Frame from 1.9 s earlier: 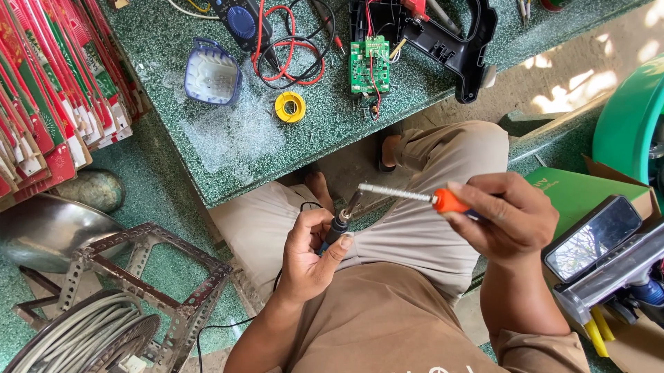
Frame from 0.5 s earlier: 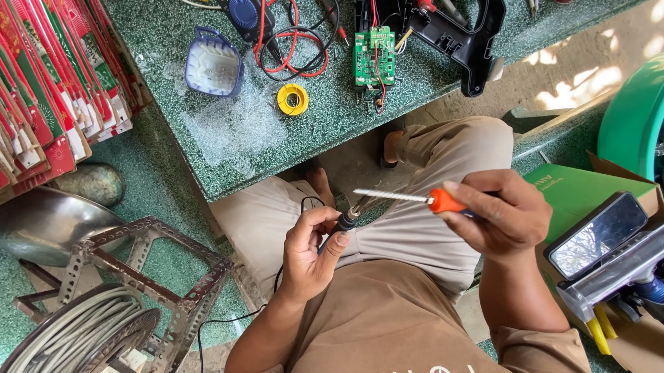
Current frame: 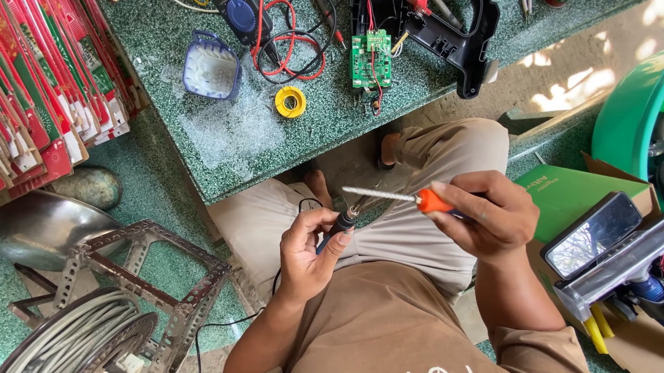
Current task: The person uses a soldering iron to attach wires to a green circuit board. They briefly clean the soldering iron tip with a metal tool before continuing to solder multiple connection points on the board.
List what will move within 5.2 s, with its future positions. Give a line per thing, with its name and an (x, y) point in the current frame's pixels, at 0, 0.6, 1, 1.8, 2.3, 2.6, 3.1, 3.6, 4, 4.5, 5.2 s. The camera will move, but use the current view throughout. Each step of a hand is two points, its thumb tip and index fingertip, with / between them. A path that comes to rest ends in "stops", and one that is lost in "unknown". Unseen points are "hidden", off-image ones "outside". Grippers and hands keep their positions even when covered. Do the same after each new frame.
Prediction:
blue and black soldering iron: (343, 223) (341, 220) (340, 217) (342, 216) (348, 219) (353, 222) (358, 224) (351, 222) (348, 216) (387, 189) (586, 5)
screwdriver with orange and blue handle: (430, 201) (431, 185) (417, 184) (425, 171) (425, 169) (502, 130) (560, 79) (512, 17) (516, 11) stops
left hand: (346, 235)/(338, 220) (347, 235)/(330, 223) (347, 229)/(328, 224) (337, 229)/(341, 216) (337, 227)/(359, 222) (343, 229)/(365, 229) (356, 231)/(363, 224) (355, 235)/(354, 220) (357, 227)/(356, 223) (393, 200)/(397, 193) outside
right hand: (433, 209)/(442, 186) (432, 194)/(444, 171) (421, 196)/(429, 169) (428, 184)/(436, 155) (424, 182)/(433, 154) (499, 141)/(502, 122) (553, 93)/(568, 88) (503, 41)/(523, 22) (486, 134)/(483, 133) (389, 237)/(405, 202) (654, 13)/(605, 7)

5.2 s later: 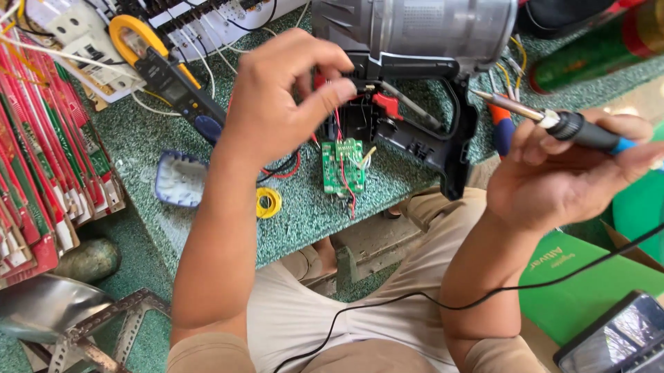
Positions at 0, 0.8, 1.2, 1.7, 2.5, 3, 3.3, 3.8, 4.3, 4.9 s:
blue and black soldering iron: (576, 130) (483, 143) (472, 147) (483, 143) (570, 142) (555, 142) (552, 141) (516, 154) (475, 200) (486, 194)
left hand: (352, 83)/(347, 72) (338, 109)/(366, 127) (334, 112)/(367, 129) (339, 112)/(369, 129) (379, 192)/(347, 181) (362, 184)/(364, 147) (348, 172)/(332, 172) (357, 172)/(336, 149) (339, 117)/(366, 127) (353, 125)/(370, 127)
right hand: (654, 157)/(599, 131) (526, 135)/(514, 135) (514, 139)/(507, 139) (533, 141)/(523, 147) (618, 190)/(597, 138) (603, 185)/(585, 138) (601, 182)/(580, 134) (576, 185)/(553, 159) (534, 228)/(512, 201) (554, 209)/(527, 187)

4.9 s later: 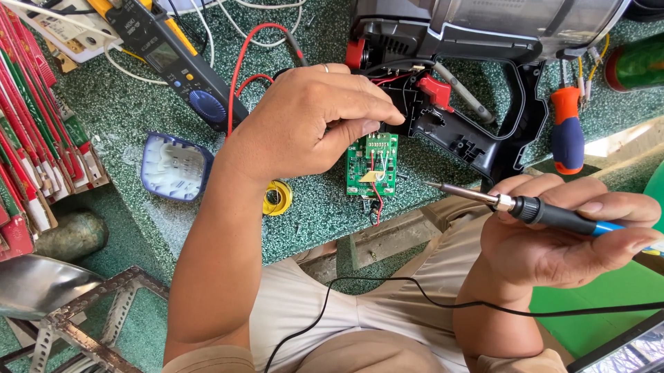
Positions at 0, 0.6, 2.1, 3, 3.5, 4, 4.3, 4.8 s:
blue and black soldering iron: (542, 213) (546, 209) (519, 185) (504, 162) (502, 156) (498, 152) stops
left hand: (381, 119)/(401, 123) (394, 118)/(399, 121) (391, 114)/(393, 116) (394, 117)/(395, 122) (395, 114)/(398, 121) (392, 110)/(398, 121) stops
right hand: (641, 246)/(595, 208) (645, 232)/(591, 199) (595, 202)/(558, 182) (554, 160)/(531, 156) (558, 153)/(506, 165) (551, 151)/(520, 146) (546, 147)/(522, 146) (546, 143)/(511, 149)

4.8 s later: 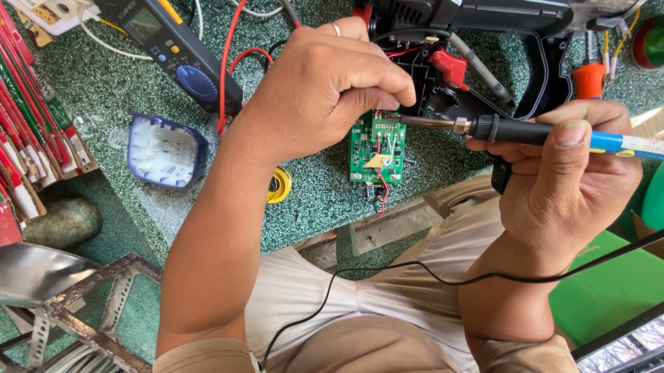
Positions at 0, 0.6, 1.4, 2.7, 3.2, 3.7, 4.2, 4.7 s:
blue and black soldering iron: (517, 132) (516, 132) (517, 131) (516, 132) (516, 131) (542, 131) (554, 109) (525, 90)
right hand: (577, 125)/(531, 133) (576, 123)/(534, 131) (574, 123)/(534, 131) (571, 121)/(534, 132) (573, 120)/(542, 130) (635, 116)/(570, 122) (652, 75)/(606, 84) (580, 45)/(565, 74)

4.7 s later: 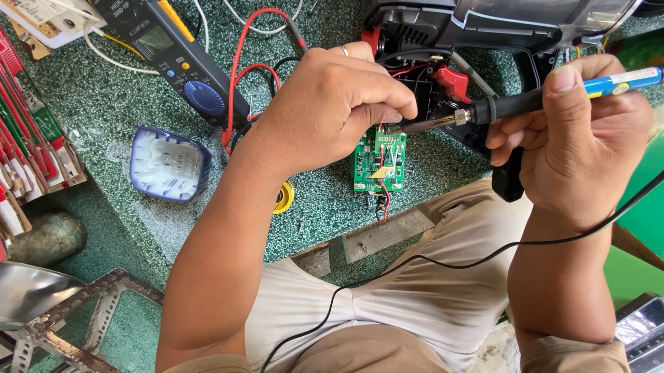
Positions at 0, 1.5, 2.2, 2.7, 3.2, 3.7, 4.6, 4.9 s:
blue and black soldering iron: (514, 105) (509, 100) (529, 115) (531, 117) (532, 117) (534, 115) (547, 132) (547, 134)
left hand: (404, 102)/(409, 117) (407, 107)/(411, 114) (407, 106)/(412, 107) (408, 105)/(413, 106) (399, 107)/(405, 118) (375, 94)/(408, 110) (380, 103)/(392, 104) (367, 195)/(365, 117)
right hand: (561, 66)/(547, 90) (553, 61)/(545, 82) (585, 72)/(569, 101) (585, 79)/(568, 104) (585, 82)/(566, 103) (584, 79)/(561, 103) (600, 97)/(581, 109) (601, 98)/(581, 110)

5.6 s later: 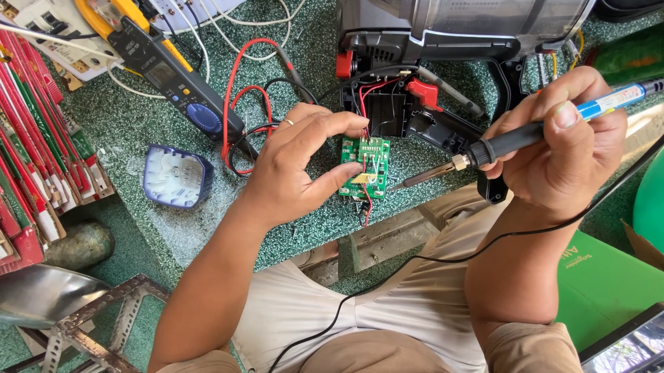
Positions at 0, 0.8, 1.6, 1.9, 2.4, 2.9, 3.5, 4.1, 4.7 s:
blue and black soldering iron: (516, 140) (513, 138) (523, 131) (533, 112) (536, 105) (534, 124) (532, 115) (499, 125) (493, 120)
left hand: (365, 165)/(361, 124) (369, 163)/(359, 113) (372, 166)/(358, 131) (372, 168)/(359, 130) (362, 133)/(365, 110) (364, 126)/(359, 125) (365, 116)/(372, 118) (358, 110)/(381, 114) (358, 108)/(379, 114)
right hand: (558, 105)/(547, 113) (559, 102)/(545, 114) (573, 96)/(555, 108) (599, 85)/(569, 92) (612, 74)/(581, 85) (616, 108)/(589, 110) (611, 93)/(587, 98) (546, 95)/(543, 109) (536, 86)/(532, 109)

